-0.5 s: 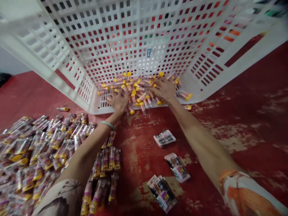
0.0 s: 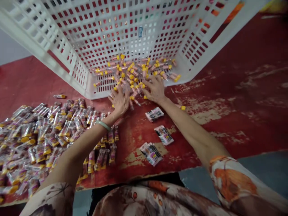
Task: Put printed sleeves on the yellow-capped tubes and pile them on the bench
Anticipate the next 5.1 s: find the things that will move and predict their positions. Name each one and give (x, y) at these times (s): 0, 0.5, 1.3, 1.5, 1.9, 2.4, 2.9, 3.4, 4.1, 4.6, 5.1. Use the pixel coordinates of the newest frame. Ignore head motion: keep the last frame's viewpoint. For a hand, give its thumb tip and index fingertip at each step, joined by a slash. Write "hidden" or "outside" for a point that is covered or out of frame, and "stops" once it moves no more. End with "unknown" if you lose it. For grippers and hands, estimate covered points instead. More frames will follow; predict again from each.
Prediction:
yellow-capped tube: (181, 107) (181, 124) (182, 162) (179, 163) (172, 164) (163, 165) (164, 182) (159, 184) (152, 181) (142, 185) (120, 187)
printed plastic sleeve: hidden hidden (144, 152) (144, 149) (146, 151) (147, 158) (138, 157) (136, 161) (136, 162) (124, 173) (111, 180)
bunch of yellow-capped tubes: (135, 89) (134, 98) stops
right hand: (141, 88)/(141, 81) (173, 113)/(171, 107) (174, 155)/(177, 145) (162, 155)/(164, 146) (148, 156)/(153, 140) (154, 159)/(153, 147) (152, 181)/(155, 176) (149, 180)/(151, 177) (147, 181)/(143, 179) (135, 185)/(136, 185) (126, 199)/(123, 196)

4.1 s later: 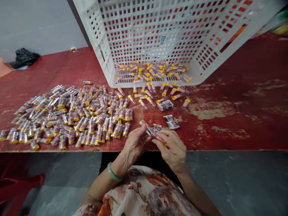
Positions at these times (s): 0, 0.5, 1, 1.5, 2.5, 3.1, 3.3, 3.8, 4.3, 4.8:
yellow-capped tube: (160, 140) (151, 143) (135, 139) (139, 140) (136, 139) (133, 138) (132, 139) (133, 137) (131, 137) (126, 135)
printed plastic sleeve: (148, 129) (139, 132) (130, 132) (137, 136) (134, 135) (132, 136) (131, 136) (132, 135) (130, 135) (125, 134)
left hand: (145, 124)/(146, 128) (143, 132)/(143, 133) (137, 139)/(137, 133) (143, 145)/(143, 140) (140, 143)/(141, 138) (136, 146)/(139, 141) (134, 143)/(139, 139) (135, 141)/(140, 138) (133, 141)/(137, 137) (128, 140)/(132, 136)
right hand: (155, 139)/(154, 135) (146, 142)/(147, 138) (140, 145)/(140, 138) (144, 146)/(143, 140) (145, 145)/(141, 143) (141, 147)/(137, 147) (140, 146)/(137, 149) (140, 146)/(137, 147) (139, 145)/(135, 144) (138, 145)/(134, 145)

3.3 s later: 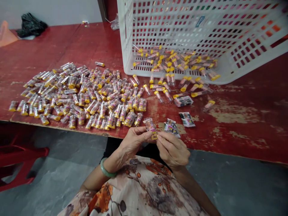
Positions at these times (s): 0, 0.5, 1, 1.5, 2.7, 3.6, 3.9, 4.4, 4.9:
yellow-capped tube: (151, 128) (152, 127) (150, 126) (145, 124) hidden hidden hidden hidden hidden
yellow-capped tube: (209, 106) (209, 106) (209, 106) (209, 106) (212, 103) (202, 139) (185, 131) (188, 134) (179, 131)
printed plastic sleeve: (150, 125) (151, 124) (148, 124) (144, 122) hidden hidden hidden hidden hidden
small bunch of printed sleeves: hidden hidden hidden hidden hidden (171, 124) (176, 122) (166, 122) (164, 123)
left hand: (156, 133)/(158, 130) (156, 132)/(159, 129) (154, 131)/(155, 128) (148, 128)/(151, 126) unknown
right hand: (159, 138)/(156, 139) (158, 137)/(155, 138) (156, 136)/(155, 134) (156, 135)/(153, 135) (215, 99)/(216, 101) (200, 134)/(197, 128) (177, 127)/(180, 126) (182, 131)/(180, 126) (174, 130)/(173, 124)

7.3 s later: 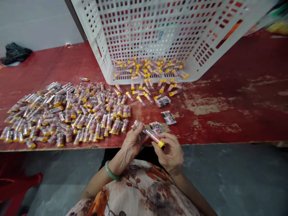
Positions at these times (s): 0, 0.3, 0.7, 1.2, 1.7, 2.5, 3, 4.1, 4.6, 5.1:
yellow-capped tube: (154, 138) (155, 136) (150, 134) (145, 133) (141, 132) (139, 133) (135, 132) (133, 123) stops
yellow-capped tube: (140, 101) (140, 101) (140, 101) (140, 101) (140, 101) (140, 101) (140, 101) (147, 108) (148, 140) (149, 135)
small bunch of printed sleeves: (137, 127) (138, 127) (141, 127) (138, 130) (135, 131) (134, 134) (130, 133) (123, 126) (133, 131) (127, 129)
left hand: (142, 123)/(142, 127) (145, 124)/(144, 128) (150, 130)/(148, 130) (148, 135)/(147, 131) (145, 137)/(145, 134) (143, 139)/(143, 137) (135, 132)/(138, 138) (131, 130)/(128, 127) (140, 135)/(137, 130) (133, 130)/(130, 126)
right hand: (155, 143)/(162, 139) (156, 141)/(162, 137) (150, 141)/(156, 138) (154, 139)/(151, 138) (149, 139)/(146, 136) (147, 141)/(143, 141) (140, 137)/(133, 125) (146, 109)/(143, 101) (141, 133)/(141, 134) (147, 129)/(145, 128)

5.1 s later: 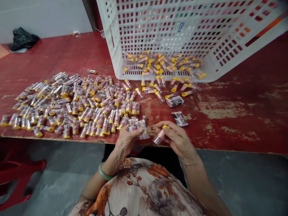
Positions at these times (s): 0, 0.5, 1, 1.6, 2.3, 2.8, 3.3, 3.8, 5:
yellow-capped tube: (161, 135) (161, 141) (156, 143) (155, 144) (146, 139) (145, 135) (147, 134) (142, 134) (136, 121)
yellow-capped tube: (159, 97) (159, 97) (159, 97) (159, 97) (159, 97) (159, 97) (159, 97) (159, 97) (149, 90)
small bunch of printed sleeves: (137, 127) (134, 125) (134, 127) (131, 129) (133, 132) (135, 134) (136, 135) (132, 134) (114, 126)
left hand: (145, 129)/(141, 123) (143, 126)/(139, 123) (142, 129)/(139, 126) (139, 128)/(139, 128) (144, 133)/(141, 131) (149, 140)/(145, 135) (148, 140)/(146, 136) (144, 140)/(144, 136) (118, 125)/(119, 125)
right hand: (161, 129)/(157, 127) (162, 143)/(162, 137) (156, 145)/(157, 140) (157, 147)/(157, 145) (145, 149)/(145, 139) (154, 143)/(151, 142) (154, 142)/(151, 147) (148, 142)/(145, 126) (147, 89)/(147, 89)

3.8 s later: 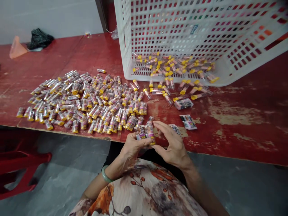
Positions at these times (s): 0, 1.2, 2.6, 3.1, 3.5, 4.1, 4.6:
yellow-capped tube: (150, 134) (144, 121) hidden hidden hidden hidden hidden
yellow-capped tube: (167, 98) (157, 91) (156, 121) (176, 136) (183, 144) (177, 143) (170, 141)
small bunch of printed sleeves: (140, 133) (122, 124) (148, 128) (147, 125) (158, 126) (154, 128) (153, 127)
left hand: (153, 139)/(151, 135) (126, 123)/(126, 123) (154, 129)/(152, 129) (155, 127)/(151, 124) (161, 125)/(155, 125) (157, 124)/(154, 125) (157, 126)/(155, 128)
right hand: (156, 142)/(153, 126) (155, 90)/(155, 90) (153, 125)/(157, 120) (179, 134)/(176, 127) (181, 146)/(187, 141) (173, 147)/(180, 144) (166, 145)/(171, 142)

